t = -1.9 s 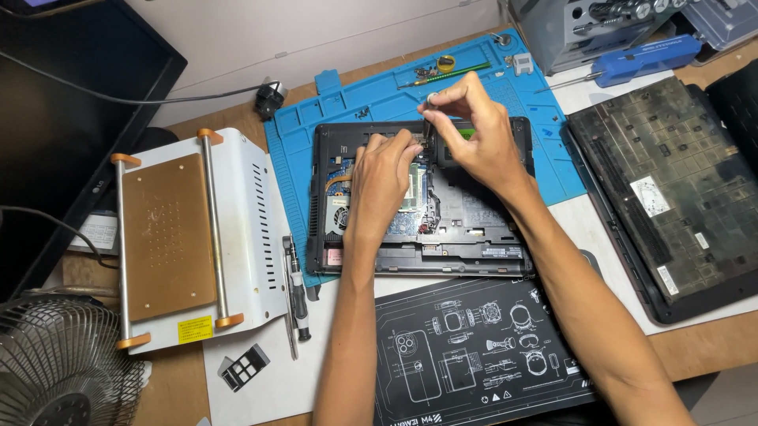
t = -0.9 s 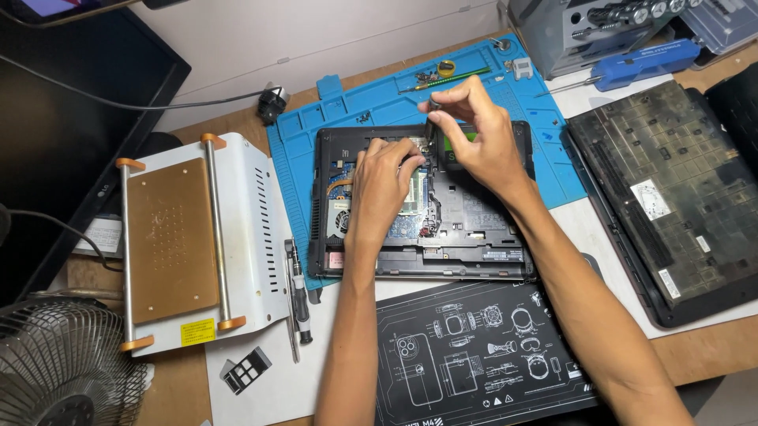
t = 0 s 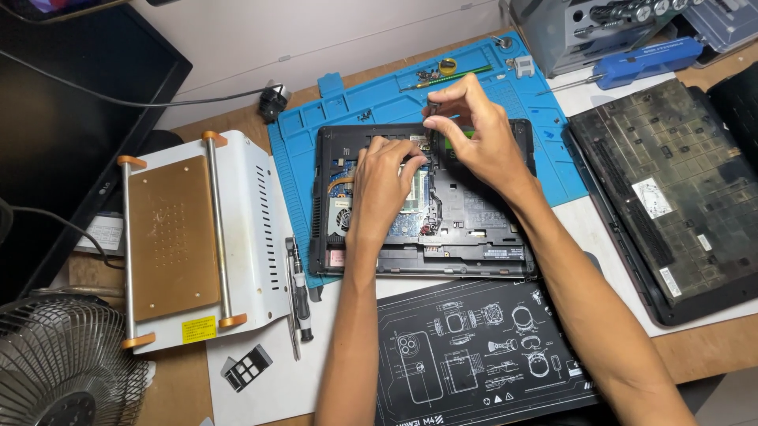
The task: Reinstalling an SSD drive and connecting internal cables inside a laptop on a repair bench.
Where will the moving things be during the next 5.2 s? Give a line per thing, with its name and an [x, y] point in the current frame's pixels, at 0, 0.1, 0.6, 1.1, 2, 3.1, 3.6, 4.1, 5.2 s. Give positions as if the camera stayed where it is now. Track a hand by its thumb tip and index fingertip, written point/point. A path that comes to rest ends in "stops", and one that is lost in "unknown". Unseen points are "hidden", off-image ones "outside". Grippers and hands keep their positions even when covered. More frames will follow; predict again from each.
black precision screwdriver: [431, 121] [435, 118] [439, 110] [432, 117] [442, 104] [442, 103] [444, 95] [443, 93] [457, 89]
left hand: [425, 161]/[420, 160] [427, 160]/[421, 158] [427, 149]/[419, 152] [426, 150]/[417, 156] [422, 143]/[422, 144] [418, 139]/[421, 137] [404, 132]/[406, 125] [414, 137]/[406, 113] [386, 156]/[395, 117]
right hand: [427, 120]/[435, 103] [435, 112]/[444, 96] [444, 103]/[459, 86] [432, 112]/[447, 95] [453, 90]/[473, 77] [450, 89]/[474, 69] [455, 81]/[489, 62] [464, 76]/[496, 62] [474, 72]/[510, 60]

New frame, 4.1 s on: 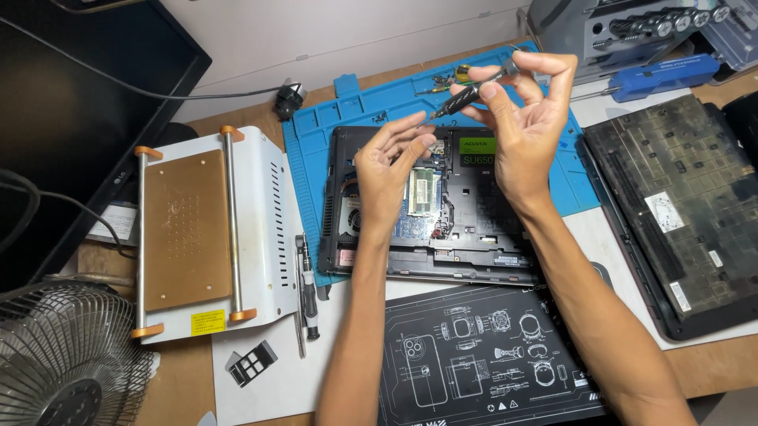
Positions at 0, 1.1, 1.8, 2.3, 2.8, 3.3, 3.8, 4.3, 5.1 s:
black precision screwdriver: [465, 96] [480, 92] [457, 107] [447, 117] [437, 129] [430, 132] [435, 132] [436, 128] [461, 110]
left hand: [432, 139]/[424, 115] [401, 157]/[412, 118] [406, 167]/[432, 150] [402, 166]/[434, 157] [398, 164]/[431, 159] [398, 169]/[430, 166] [400, 167]/[429, 166] [400, 167]/[430, 166] [405, 161]/[427, 150]
right hand: [488, 80]/[520, 68] [497, 77]/[534, 66] [465, 96]/[484, 85] [455, 104]/[466, 92] [439, 123]/[445, 111] [429, 128]/[434, 115] [428, 125]/[439, 115] [430, 124]/[443, 113] [466, 94]/[479, 83]

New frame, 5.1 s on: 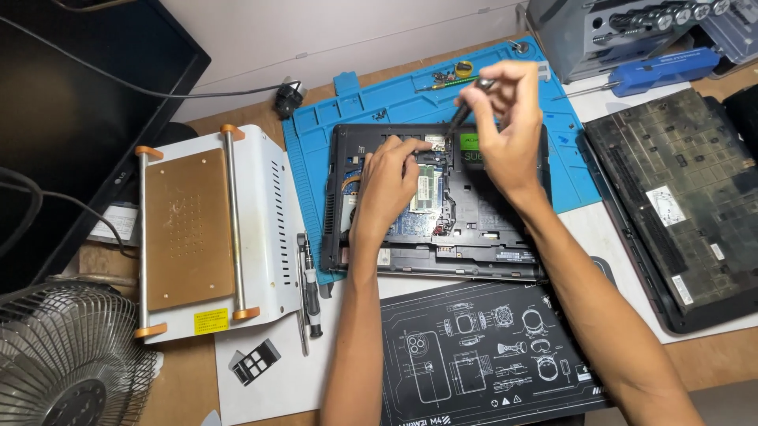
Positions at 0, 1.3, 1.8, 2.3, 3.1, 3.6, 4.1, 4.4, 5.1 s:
black precision screwdriver: [467, 108] [459, 137] [458, 137] [465, 134] [466, 134] [468, 144] [465, 146] [463, 146] [473, 138]
left hand: [409, 160]/[431, 148] [422, 155]/[425, 157] [424, 157]/[428, 155] stops
right hand: [471, 92]/[484, 81] [447, 155]/[450, 153] [450, 150]/[448, 153] [454, 147]/[450, 146] [460, 145]/[452, 148] [464, 152]/[452, 153] [460, 154]/[447, 151] [460, 153]/[448, 151] [471, 144]/[457, 143]

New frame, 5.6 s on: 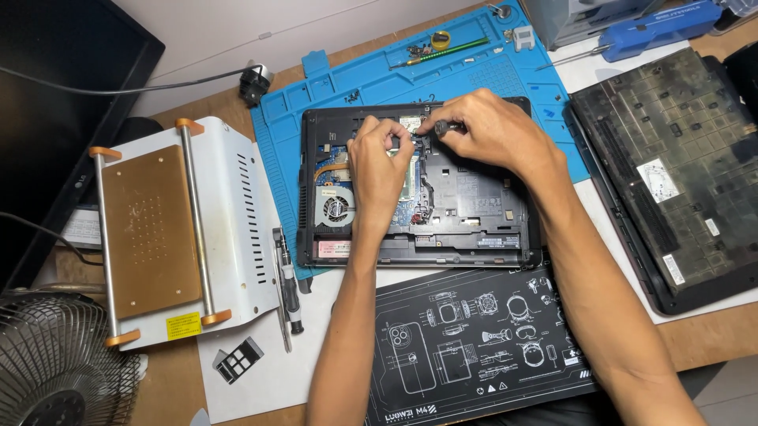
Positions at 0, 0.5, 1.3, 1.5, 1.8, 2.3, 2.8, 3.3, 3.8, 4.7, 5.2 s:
black precision screwdriver: [444, 128] [443, 130] [439, 131] [429, 136] [418, 140] [428, 139] [433, 127] [434, 129] [430, 130] [419, 141] [407, 144]
left hand: [402, 142]/[407, 146] [402, 143]/[406, 147] [402, 142]/[406, 146] [401, 141]/[406, 146] [403, 143]/[408, 144] [405, 145]/[410, 141] [400, 143]/[406, 138] [393, 140]/[399, 135] stops
right hand: [443, 131]/[430, 140] [437, 133]/[426, 137] [436, 133]/[425, 137] [430, 138]/[430, 144] [427, 142]/[432, 142] [432, 144]/[432, 144] [435, 133]/[414, 126] [431, 133]/[413, 131] [428, 137]/[415, 132] [424, 142]/[421, 147] [422, 152]/[419, 146]

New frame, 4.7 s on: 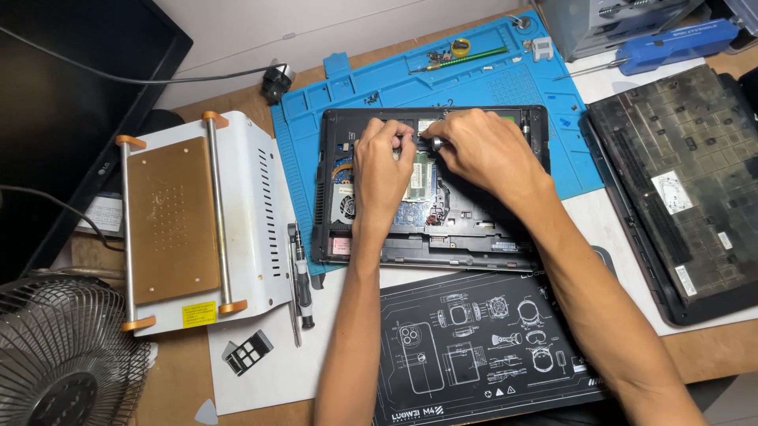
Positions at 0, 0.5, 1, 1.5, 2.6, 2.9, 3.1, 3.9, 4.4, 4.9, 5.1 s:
right hand: [443, 145]/[440, 149] [439, 155]/[437, 149] [449, 142]/[435, 137] [444, 142]/[431, 137] [435, 150]/[433, 147] [438, 157]/[434, 146] [446, 141]/[435, 134] [442, 142]/[427, 132] [443, 143]/[438, 146] [439, 151]/[434, 144] [432, 151]/[431, 147]

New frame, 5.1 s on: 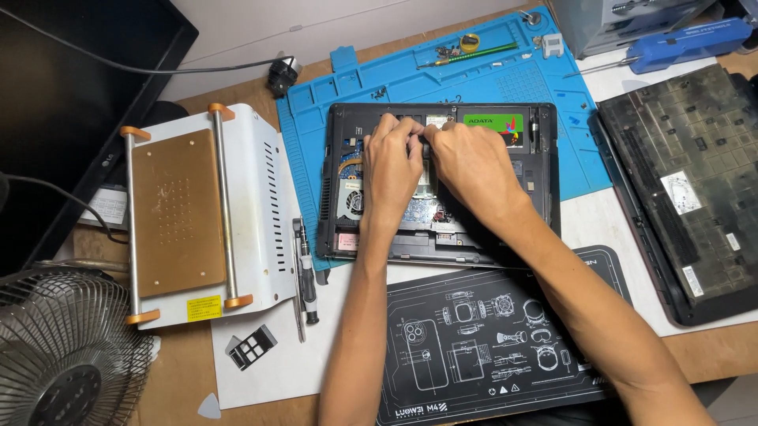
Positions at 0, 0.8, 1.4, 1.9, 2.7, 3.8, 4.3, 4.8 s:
black precision screwdriver: [440, 142] [473, 130] [452, 140] [453, 144] [461, 143] [458, 142] [453, 145] [525, 111]
left hand: [412, 140]/[421, 135] [416, 142]/[431, 136] [418, 145]/[431, 139] [418, 143]/[430, 141] [418, 143]/[429, 138] [423, 142]/[429, 132] [421, 146]/[424, 137] [348, 139]/[329, 122]
right hand: [441, 148]/[439, 144] [476, 146]/[465, 143] [456, 146]/[453, 148] [459, 153]/[453, 143] [460, 157]/[454, 132] [452, 153]/[442, 132] [445, 158]/[436, 138] [502, 119]/[521, 102]

